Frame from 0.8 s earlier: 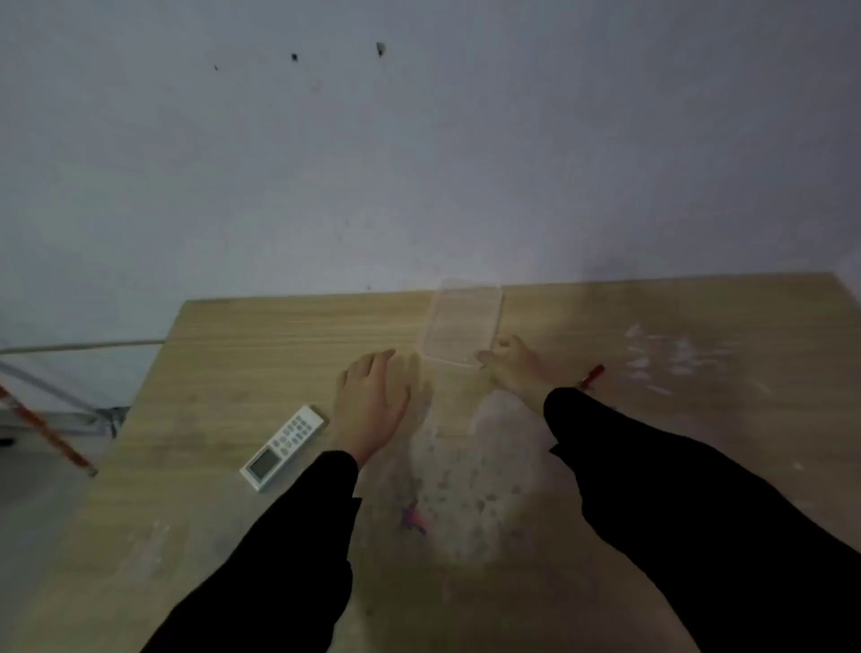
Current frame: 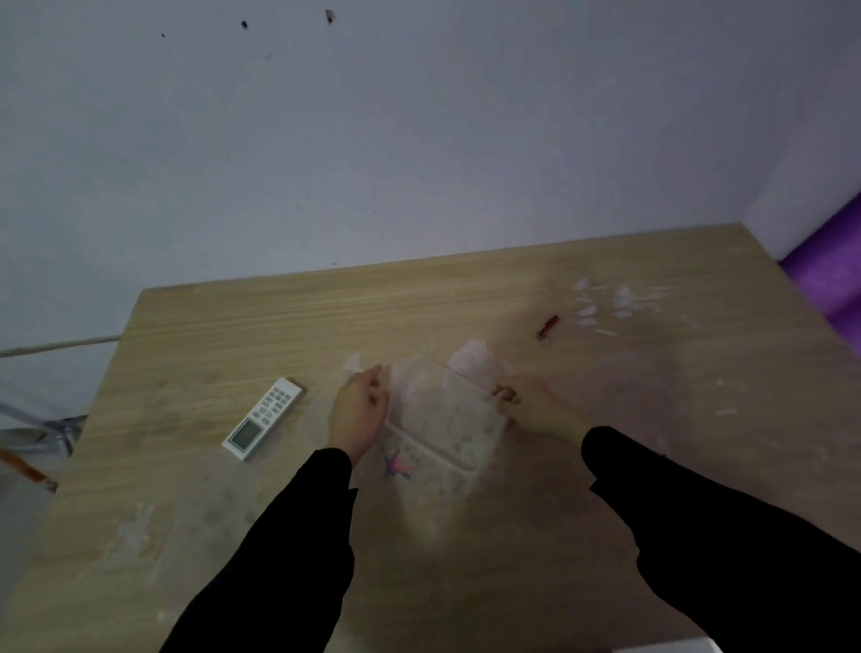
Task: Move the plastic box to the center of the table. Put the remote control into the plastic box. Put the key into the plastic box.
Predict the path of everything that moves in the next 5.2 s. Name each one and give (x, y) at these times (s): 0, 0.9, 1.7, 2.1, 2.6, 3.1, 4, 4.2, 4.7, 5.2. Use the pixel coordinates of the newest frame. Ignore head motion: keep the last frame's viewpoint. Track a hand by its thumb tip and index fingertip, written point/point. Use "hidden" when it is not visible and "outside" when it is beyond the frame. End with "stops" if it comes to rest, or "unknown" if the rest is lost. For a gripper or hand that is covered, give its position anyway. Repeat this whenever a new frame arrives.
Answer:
clear plastic box: (444, 416) (461, 450) stops
white remote control: (262, 417) (263, 417) (452, 464) stops
key with red keychain: (548, 329) (548, 329) (548, 329) (548, 329) (549, 327) (478, 344) (435, 436) (441, 442) (433, 433) (433, 433)
left hand: (382, 389)/(381, 368) (266, 454)/(243, 435) (417, 494)/(431, 454) (419, 478)/(432, 452) (416, 437)/(404, 411) (424, 416)/(413, 383) (414, 441)/(415, 440) (422, 435)/(419, 438) (417, 462)/(406, 426) (422, 462)/(411, 424)
right hand: (503, 402)/(495, 411) (513, 471)/(518, 452) (519, 469)/(516, 460) (529, 444)/(524, 443) (533, 333)/(554, 331) (486, 354)/(490, 354) (465, 426)/(470, 433) (469, 432)/(471, 440) (462, 466)/(468, 447) (587, 440)/(587, 437)

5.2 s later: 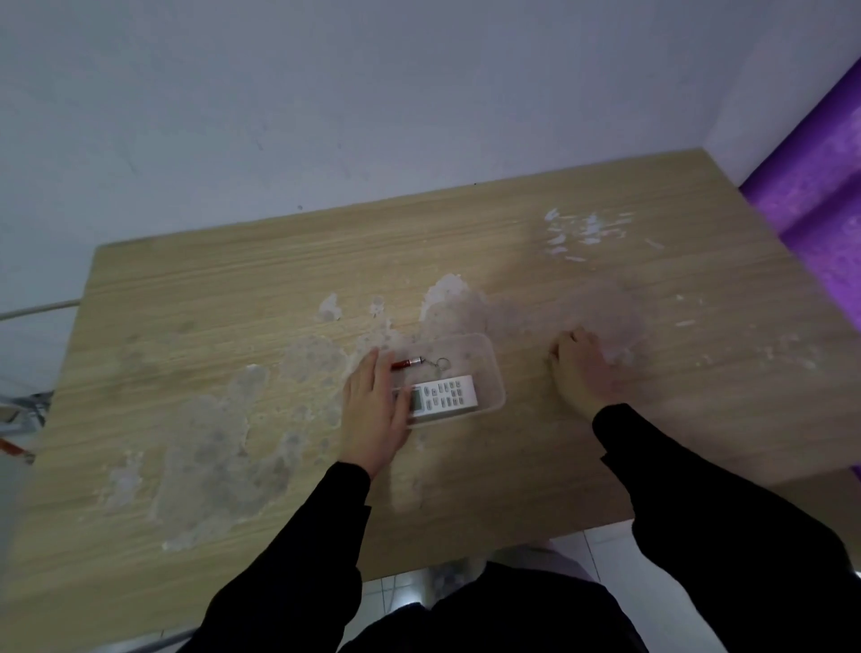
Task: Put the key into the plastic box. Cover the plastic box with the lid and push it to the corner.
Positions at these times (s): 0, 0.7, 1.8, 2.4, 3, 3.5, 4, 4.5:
clear plastic lid: (589, 324) (454, 315) (438, 374) (431, 376) (436, 374) (433, 377) (434, 375) (442, 374)
left hand: (406, 384)/(393, 352) (391, 331)/(384, 318) (382, 399)/(376, 382) (401, 390)/(389, 353) (437, 381)/(406, 337) (439, 381)/(415, 334) (428, 374)/(417, 336) (421, 432)/(419, 412)
right hand: (560, 358)/(560, 355) (524, 319)/(518, 307) (497, 376)/(485, 370) (451, 371)/(466, 331) (444, 372)/(452, 333) (435, 374)/(439, 331) (435, 370)/(440, 331) (458, 423)/(447, 406)

